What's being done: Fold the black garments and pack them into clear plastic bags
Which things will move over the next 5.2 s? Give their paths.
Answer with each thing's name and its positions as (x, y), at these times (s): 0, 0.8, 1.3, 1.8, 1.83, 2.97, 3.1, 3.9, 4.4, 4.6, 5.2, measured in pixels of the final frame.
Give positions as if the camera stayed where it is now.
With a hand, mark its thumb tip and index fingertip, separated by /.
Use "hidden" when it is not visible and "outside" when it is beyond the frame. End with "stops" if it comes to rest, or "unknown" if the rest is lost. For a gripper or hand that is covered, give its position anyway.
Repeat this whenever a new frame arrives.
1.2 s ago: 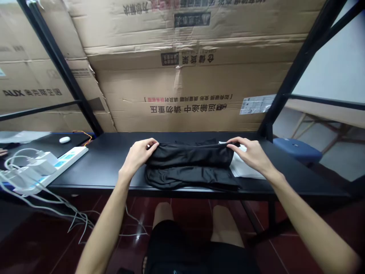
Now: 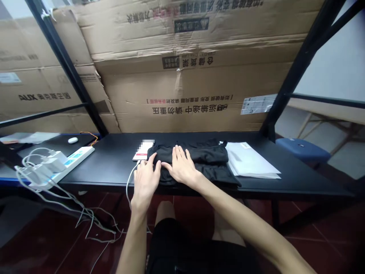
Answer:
black garment: (195, 155) (203, 151) (197, 152) (192, 152) (192, 152) (198, 152) (199, 152) (204, 157) stops
left hand: (159, 162)/(156, 154) (181, 153)/(183, 144) (197, 170)/(200, 164) (176, 156)/(172, 157) (177, 156)/(173, 158) (192, 160)/(193, 145) (194, 163)/(195, 144) (198, 163)/(202, 149) (205, 165)/(203, 152) stops
right hand: (162, 164)/(174, 148) (180, 159)/(183, 147) (198, 164)/(200, 147) (197, 164)/(200, 151) (197, 164)/(200, 151) (201, 164)/(197, 154) (202, 165)/(196, 155) (204, 165)/(208, 148) (207, 169)/(202, 151) (207, 168)/(202, 151) (233, 156)/(239, 155)

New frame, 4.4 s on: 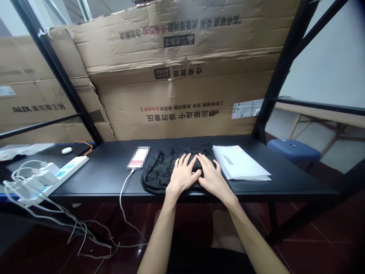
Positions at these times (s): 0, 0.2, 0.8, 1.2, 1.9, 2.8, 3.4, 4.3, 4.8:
black garment: (197, 161) (196, 161) (197, 160) (197, 160) (196, 160) (188, 163) (188, 163) (191, 156) (194, 159)
translucent plastic bag: (240, 162) (240, 162) (235, 160) (233, 160) (221, 154) (185, 149) (186, 149) (181, 146) (185, 143)
left hand: (199, 170)/(196, 157) (200, 169)/(196, 157) (201, 170)/(196, 156) (201, 171)/(196, 156) (200, 171)/(196, 156) (188, 153)/(188, 152) (186, 154)/(189, 156) (184, 152)/(187, 153) (189, 156)/(191, 154)
right hand: (201, 174)/(196, 156) (201, 173)/(195, 156) (225, 160)/(231, 159) (232, 162)/(229, 163) (222, 140)/(221, 142) (194, 152)/(194, 154) (195, 156)/(195, 158) (189, 159)/(188, 158) (195, 148)/(191, 149)

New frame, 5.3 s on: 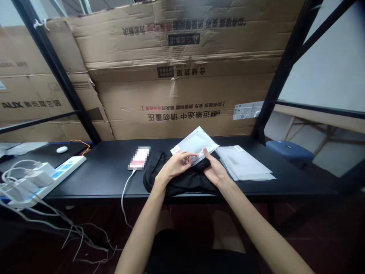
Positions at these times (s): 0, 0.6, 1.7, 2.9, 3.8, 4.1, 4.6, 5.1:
black garment: (200, 164) (203, 158) (193, 158) (195, 157) hidden hidden hidden hidden
translucent plastic bag: (194, 145) (194, 141) (190, 142) (192, 146) (193, 155) (194, 155) (194, 155) (191, 156)
left hand: (192, 162)/(199, 157) (188, 151)/(192, 146) (185, 153)/(191, 150) (189, 154)/(193, 152) (179, 168)/(183, 168) (180, 170)/(182, 170) (180, 170)/(180, 172) (179, 172)/(180, 173)
right hand: (202, 148)/(201, 150) (203, 151)/(200, 149) (194, 149)/(194, 150) (193, 154)/(194, 155) (196, 168)/(199, 167) (183, 173)/(179, 170) (184, 172)/(181, 169) (195, 167)/(191, 166)

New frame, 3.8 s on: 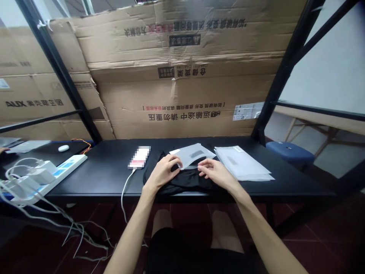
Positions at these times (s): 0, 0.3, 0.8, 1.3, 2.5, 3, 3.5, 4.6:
translucent plastic bag: (192, 155) (193, 155) (193, 155) (190, 156) (189, 156) (183, 154) (183, 155) (186, 154)
left hand: (178, 168)/(182, 168) (179, 169)/(181, 169) (180, 170)/(180, 171) (178, 171)/(179, 172) (174, 169)/(177, 168) (188, 163)/(188, 164) (190, 167)/(190, 165) (184, 163)/(185, 163)
right hand: (195, 168)/(198, 167) (182, 172)/(178, 169) (183, 171)/(180, 169) (194, 167)/(190, 166) (209, 158)/(208, 161) (193, 164)/(189, 164) (197, 163)/(194, 168) (203, 161)/(197, 158)

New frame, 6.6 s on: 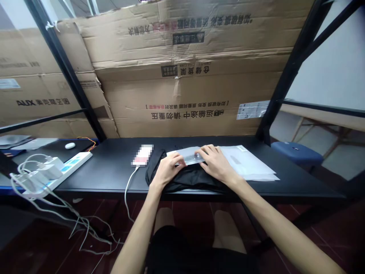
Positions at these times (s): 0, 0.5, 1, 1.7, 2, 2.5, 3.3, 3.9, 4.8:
black garment: (190, 178) (190, 178) (190, 178) (193, 168) (193, 168) (191, 166) stops
translucent plastic bag: (188, 155) (184, 143) (192, 138) (198, 140) stops
left hand: (183, 163)/(185, 166) (181, 156)/(183, 152) (180, 161)/(186, 161) (180, 159)/(184, 160) (178, 147)/(178, 144) (175, 148)/(178, 146) (171, 153)/(182, 151) (171, 156)/(176, 162) (164, 168)/(170, 171)
right hand: (202, 160)/(196, 155) (197, 146)/(185, 140) (201, 139)/(196, 136) (206, 147)/(206, 146) (208, 148)/(210, 146) (213, 148)/(211, 143) (214, 154)/(208, 152) (206, 157)/(214, 161) (217, 182)/(218, 180)

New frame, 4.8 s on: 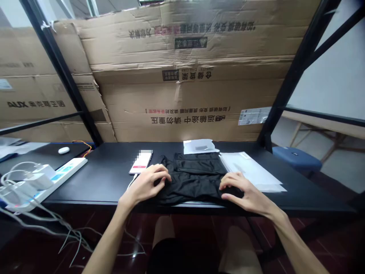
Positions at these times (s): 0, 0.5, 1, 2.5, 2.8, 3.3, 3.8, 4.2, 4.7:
black garment: (195, 179) (192, 180) (190, 167) (199, 165) (201, 165) (208, 165) (203, 165) (198, 165) (197, 166)
left hand: (164, 179)/(170, 182) (152, 189)/(154, 191) (157, 157)/(157, 159) (162, 166)/(159, 163) (165, 162)/(163, 156) (197, 167)/(199, 161) (201, 177)/(205, 174) (183, 165)/(182, 162) (183, 165)/(180, 165)
right hand: (222, 195)/(222, 192) (231, 194)/(230, 195) (222, 159)/(222, 161) (168, 174)/(180, 161) (169, 173)/(179, 161) (170, 176)/(171, 164) (204, 181)/(208, 165) stops

